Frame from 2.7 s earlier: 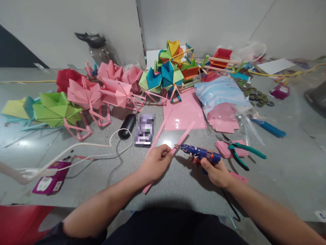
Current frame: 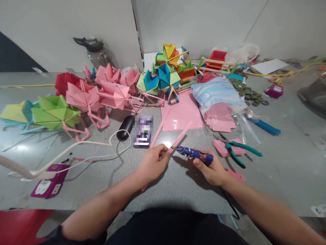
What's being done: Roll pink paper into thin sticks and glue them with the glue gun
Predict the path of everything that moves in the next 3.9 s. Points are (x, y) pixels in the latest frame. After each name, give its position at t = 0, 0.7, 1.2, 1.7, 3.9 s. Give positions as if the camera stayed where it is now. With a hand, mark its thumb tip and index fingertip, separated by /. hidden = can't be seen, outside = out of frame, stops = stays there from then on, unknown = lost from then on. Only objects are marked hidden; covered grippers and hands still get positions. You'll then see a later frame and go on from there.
blue hot glue gun: (196, 155) (198, 152) (200, 150) (202, 148) (288, 167)
left hand: (172, 151)/(167, 159) (170, 152)/(167, 159) (170, 151)/(167, 159) (170, 152)/(167, 158) (172, 152)/(174, 162)
right hand: (191, 159)/(196, 165) (193, 156)/(198, 163) (194, 154)/(201, 162) (195, 151)/(201, 160) (283, 160)/(287, 155)

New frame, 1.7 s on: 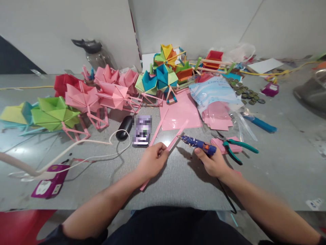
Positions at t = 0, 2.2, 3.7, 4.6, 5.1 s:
blue hot glue gun: (200, 146) (284, 163) stops
rolled pink paper stick: (166, 153) (168, 156) (168, 154) (168, 157) (169, 159)
left hand: (169, 150)/(166, 157) (171, 150)/(173, 160) (165, 154)/(168, 155) (177, 164)/(174, 159) (182, 176)/(172, 167)
right hand: (193, 148)/(199, 158) (278, 156)/(282, 151) (188, 151)/(188, 154) (191, 155)/(190, 158) (188, 163)/(186, 165)

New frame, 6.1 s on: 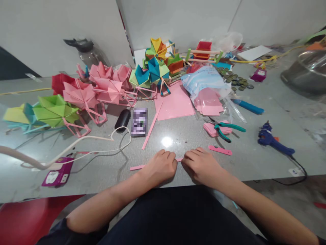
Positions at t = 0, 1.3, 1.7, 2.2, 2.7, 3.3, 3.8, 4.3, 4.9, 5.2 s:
rolled pink paper stick: (166, 163) (156, 157) (157, 157) (159, 154) (161, 148) (158, 152) (162, 160) (164, 165) (156, 152) (157, 154)
left hand: (171, 163)/(171, 167) (168, 145)/(164, 151) (167, 149)/(166, 150) (168, 147)/(165, 152) (166, 149)/(170, 150) (171, 144)/(164, 151) (173, 156)/(173, 162) (176, 169)/(173, 169) (166, 137)/(164, 152) (168, 140)/(166, 153)
right hand: (186, 162)/(185, 165) (168, 139)/(173, 143) (169, 139)/(174, 145) (172, 137)/(176, 143) (175, 133)/(179, 139) (172, 137)/(177, 142) (151, 144)/(142, 135) (145, 136)/(139, 124) (144, 135)/(141, 122) (144, 133)/(141, 121)

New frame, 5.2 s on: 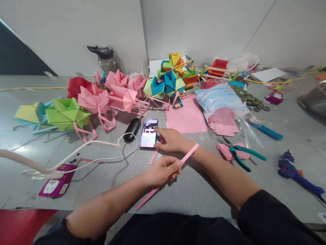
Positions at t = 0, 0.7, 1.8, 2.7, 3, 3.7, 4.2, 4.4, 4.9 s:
left hand: (184, 162)/(178, 174) (185, 176)/(184, 177) (178, 177)/(184, 175) (186, 166)/(184, 172) (183, 171)/(184, 170) (179, 169)/(181, 171) (180, 166)/(182, 174) (181, 164)/(181, 174) (183, 170)/(185, 177)
right hand: (154, 146)/(152, 132) (151, 147)/(151, 132) (149, 151)/(148, 137) (153, 144)/(154, 131) (153, 146)/(153, 133) (153, 147)/(153, 134) (151, 145)/(149, 130) (149, 143)/(151, 130) (152, 142)/(152, 130)

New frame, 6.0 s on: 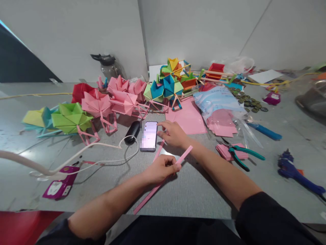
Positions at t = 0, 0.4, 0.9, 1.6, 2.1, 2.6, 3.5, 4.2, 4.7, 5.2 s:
rolled pink paper stick: (165, 178) (165, 175) (164, 179) (163, 179) (162, 180) (157, 165) (176, 197) (172, 185) (127, 152) (126, 151)
left hand: (185, 166)/(175, 172) (181, 159)/(178, 174) (185, 169)/(181, 169) (178, 168)/(181, 168) (177, 169)/(180, 167) (166, 149)/(165, 146) (196, 201)/(191, 193) (191, 187)/(184, 183) (141, 146)/(144, 146) unknown
right hand: (157, 132)/(156, 127) (183, 129)/(183, 132) (186, 156)/(189, 157) (189, 154)/(188, 146) (191, 153)/(193, 140) (180, 182)/(180, 157) (162, 155)/(158, 156) (162, 136)/(161, 139) (154, 148)/(151, 139) (153, 150)/(151, 140)

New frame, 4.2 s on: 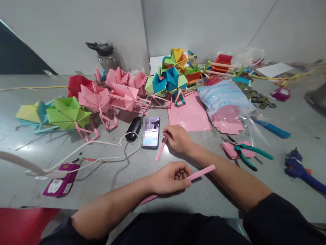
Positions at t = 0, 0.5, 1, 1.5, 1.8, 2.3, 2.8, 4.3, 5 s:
rolled pink paper stick: (177, 184) (128, 149) (128, 149) (127, 148) (125, 150) (126, 150) (129, 151) (127, 148) (127, 148)
left hand: (197, 188)/(189, 183) (143, 143)/(147, 143) unknown
right hand: (165, 134)/(163, 136) (156, 146)/(154, 136) (156, 147)/(154, 137) (155, 149)/(154, 138) (155, 152)/(154, 142) (155, 151)/(154, 142) (156, 150)/(154, 141) (152, 153)/(150, 138) (153, 152)/(152, 137)

